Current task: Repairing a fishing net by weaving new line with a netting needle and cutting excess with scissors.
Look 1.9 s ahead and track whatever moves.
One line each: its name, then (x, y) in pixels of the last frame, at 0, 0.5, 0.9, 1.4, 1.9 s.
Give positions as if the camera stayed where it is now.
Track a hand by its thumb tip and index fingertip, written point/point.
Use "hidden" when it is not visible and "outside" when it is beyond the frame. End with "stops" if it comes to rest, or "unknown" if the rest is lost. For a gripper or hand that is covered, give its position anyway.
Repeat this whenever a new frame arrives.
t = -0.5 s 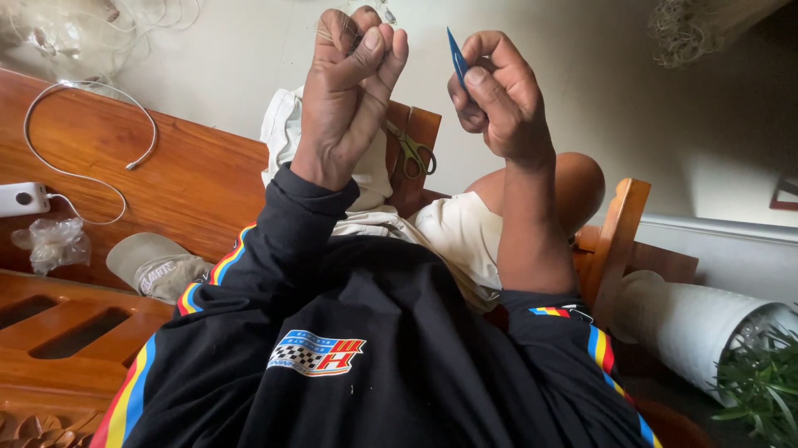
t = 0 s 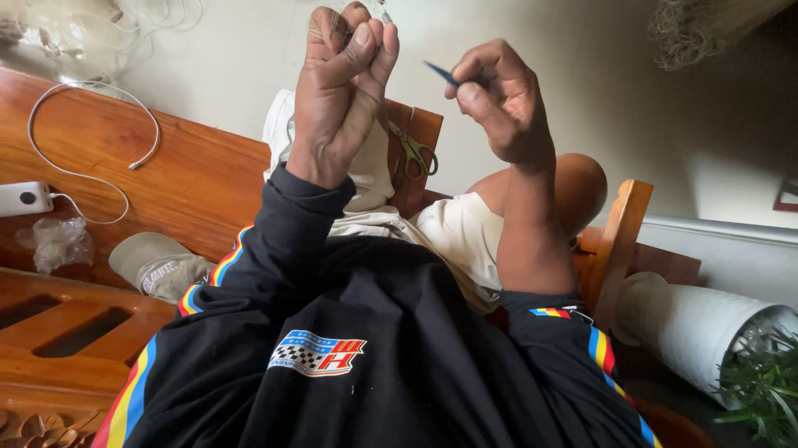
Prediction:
blue netting needle: (454, 80) (449, 86) (456, 82) (621, 57) hidden
clear nylon fishing net: (368, 21) (370, 23) (372, 23) (354, 31) (355, 49)
left hand: (372, 37)/(334, 53) (374, 40)/(336, 50) (376, 42)/(338, 53) (366, 50)/(329, 45) (373, 73)/(334, 57)
right hand: (464, 87)/(462, 80) (461, 94)/(451, 84) (468, 95)/(466, 88) (627, 51)/(612, 49) (787, 83)/(748, 122)

